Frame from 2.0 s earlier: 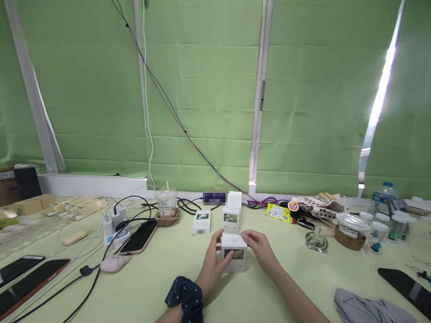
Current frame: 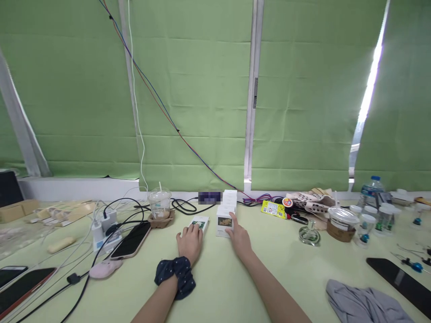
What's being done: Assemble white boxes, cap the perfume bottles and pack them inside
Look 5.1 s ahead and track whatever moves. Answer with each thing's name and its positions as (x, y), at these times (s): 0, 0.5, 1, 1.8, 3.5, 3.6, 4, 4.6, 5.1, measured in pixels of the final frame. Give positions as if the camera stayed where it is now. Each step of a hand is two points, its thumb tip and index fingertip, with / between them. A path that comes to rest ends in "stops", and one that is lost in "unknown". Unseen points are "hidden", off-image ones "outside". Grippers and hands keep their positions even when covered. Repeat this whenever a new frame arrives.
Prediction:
white box with green and white flower picture: (199, 224) (192, 249) (189, 267) (197, 282) (220, 285) (223, 284) (236, 290) (239, 278) (238, 277)
round glass perfume bottle: (310, 236) (310, 236) (310, 235) (309, 236) (294, 233) (284, 229) (254, 231) (243, 249) (238, 258)
silver perfume cap: (312, 225) (312, 225) hidden hidden (303, 224) (296, 221) (266, 217) (248, 232) (240, 244)
left hand: (200, 230)/(201, 229) (193, 254)/(192, 232) (187, 269)/(196, 242) (194, 279)/(208, 251) (220, 253)/(219, 254) (222, 253)/(223, 253) (232, 257)/(234, 260) (231, 261)/(237, 268) (242, 281)/(240, 256)
right hand: (229, 230)/(230, 214) (247, 233)/(245, 218) (300, 236)/(300, 217) (302, 232)/(322, 225) (291, 228)/(303, 219) (281, 222)/(296, 215) (257, 229)/(269, 208) (247, 251)/(247, 221) (243, 261)/(237, 234)

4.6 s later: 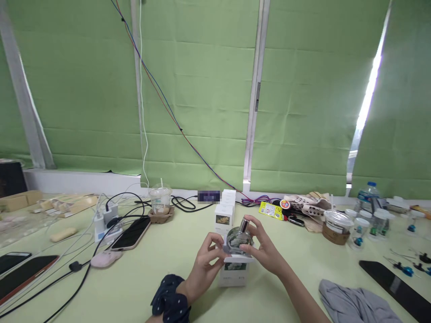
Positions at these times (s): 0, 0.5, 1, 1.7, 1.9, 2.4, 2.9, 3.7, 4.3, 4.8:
white box with green and white flower picture: (234, 268) (233, 269) (232, 266) (234, 262) (233, 265) (234, 265) (233, 262) (234, 263) (233, 264) (223, 244)
round glass perfume bottle: (238, 240) (234, 248) (234, 251) hidden hidden hidden hidden hidden hidden hidden
silver perfume cap: (244, 225) (236, 236) (235, 242) (234, 250) (233, 254) hidden hidden hidden hidden hidden
left hand: (227, 255)/(232, 261) (237, 275)/(236, 252) (238, 273)/(238, 252) (235, 270)/(229, 245) (231, 267)/(221, 245) (230, 263)/(230, 251) (230, 263)/(230, 248) (231, 262)/(229, 250) (230, 262)/(229, 246) (218, 242)/(218, 230)
right hand: (243, 245)/(244, 218) (238, 255)/(234, 230) (241, 255)/(233, 242) (247, 246)/(244, 237) (246, 250)/(240, 253) (251, 247)/(242, 251) (240, 238)/(237, 242) (239, 241)/(237, 246) (240, 244)/(239, 249) (232, 256)/(226, 232)

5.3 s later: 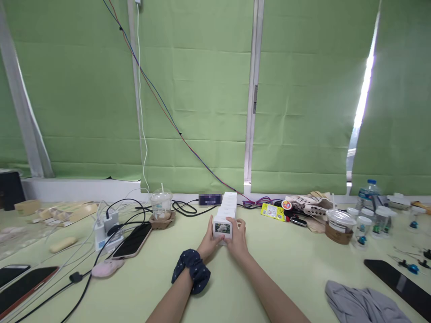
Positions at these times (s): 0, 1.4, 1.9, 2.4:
white box with green and white flower picture: (222, 229) (236, 232) stops
left hand: (224, 233)/(218, 215) (215, 217)/(216, 214) (224, 213)/(222, 210) unknown
right hand: (229, 239)/(226, 220) (242, 212)/(241, 214) (239, 209)/(236, 208) (237, 206)/(236, 210)

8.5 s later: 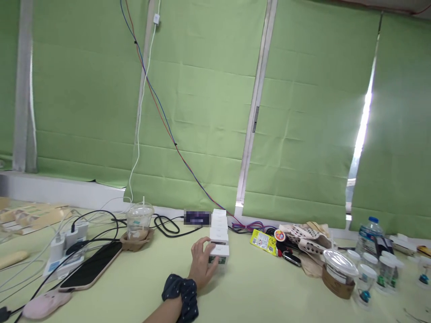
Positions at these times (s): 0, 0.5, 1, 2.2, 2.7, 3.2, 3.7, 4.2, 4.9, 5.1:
white box with green and white flower picture: (219, 254) (223, 280) (226, 288) (217, 286) (218, 288) (213, 288) (212, 284) (172, 247) stops
white cardboard insert: hidden hidden hidden (240, 293) (242, 289) (239, 299) (237, 296) (225, 293) (223, 304) (223, 303)
left hand: (215, 256)/(216, 247) (222, 288)/(221, 281) (222, 310)/(230, 284) (209, 278)/(213, 271) (210, 282)/(207, 279) (211, 283)/(212, 277) (205, 269)/(207, 268) (159, 247)/(158, 246) (174, 260)/(172, 257) (188, 267)/(185, 260)

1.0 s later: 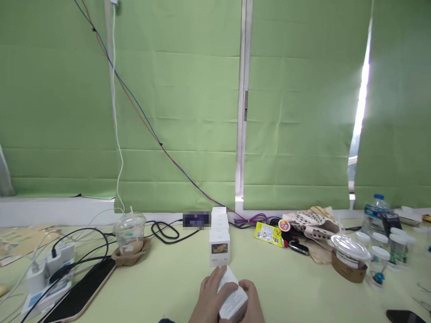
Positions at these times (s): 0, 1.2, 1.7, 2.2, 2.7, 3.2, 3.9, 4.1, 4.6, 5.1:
white box with green and white flower picture: (231, 294) (220, 297) (222, 297) (216, 299) (215, 295) (170, 256) (169, 255) (169, 257) (165, 264) (165, 264)
round glass perfume bottle: hidden hidden hidden hidden hidden hidden outside outside (217, 316) (213, 305)
white cardboard insert: hidden (246, 302) (248, 297) (246, 307) (244, 304) (230, 304) (229, 317) (229, 316) (226, 305) (265, 260)
left hand: (230, 316)/(236, 287) (210, 289)/(215, 277) (212, 292)/(210, 287) (213, 294)/(214, 286) (205, 279)/(208, 276) (155, 259)/(153, 258) (172, 272)/(169, 268) (187, 278)/(183, 270) outside/(220, 284) outside/(220, 285)
right hand: (224, 319)/(237, 285) (240, 303)/(242, 301) (240, 298)/(242, 299) (241, 296)/(239, 291) (238, 292)/(244, 282) (239, 293)/(247, 287) (238, 294)/(246, 291) (237, 292)/(246, 290) (230, 313)/(231, 294) (263, 268)/(268, 262)

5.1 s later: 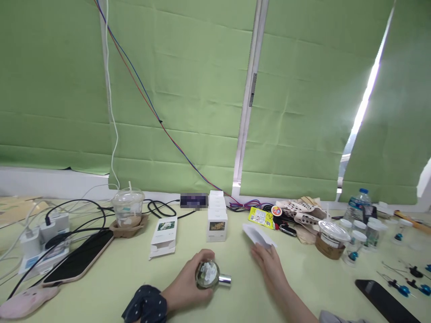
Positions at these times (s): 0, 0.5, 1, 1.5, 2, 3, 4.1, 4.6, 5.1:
round glass perfume bottle: (207, 274) (209, 274) (210, 280) (212, 275) (213, 266) (224, 296) stops
silver perfume cap: (225, 281) (227, 270) (223, 282) (234, 268) (239, 264) hidden (238, 262) stops
left hand: (208, 291)/(215, 257) (211, 291)/(218, 260) (214, 268)/(206, 280) (219, 279)/(212, 272) (216, 269)/(208, 265) (209, 251)/(206, 231) (206, 239)/(204, 232) (204, 236)/(202, 234) (205, 236)/(208, 233)
right hand: (257, 244)/(260, 240) (234, 262)/(231, 255) (219, 282)/(213, 289) (229, 274)/(230, 268) (238, 271)/(237, 261) (227, 242)/(219, 233) (226, 240)/(230, 235) (224, 239)/(225, 226) (229, 236)/(229, 226)

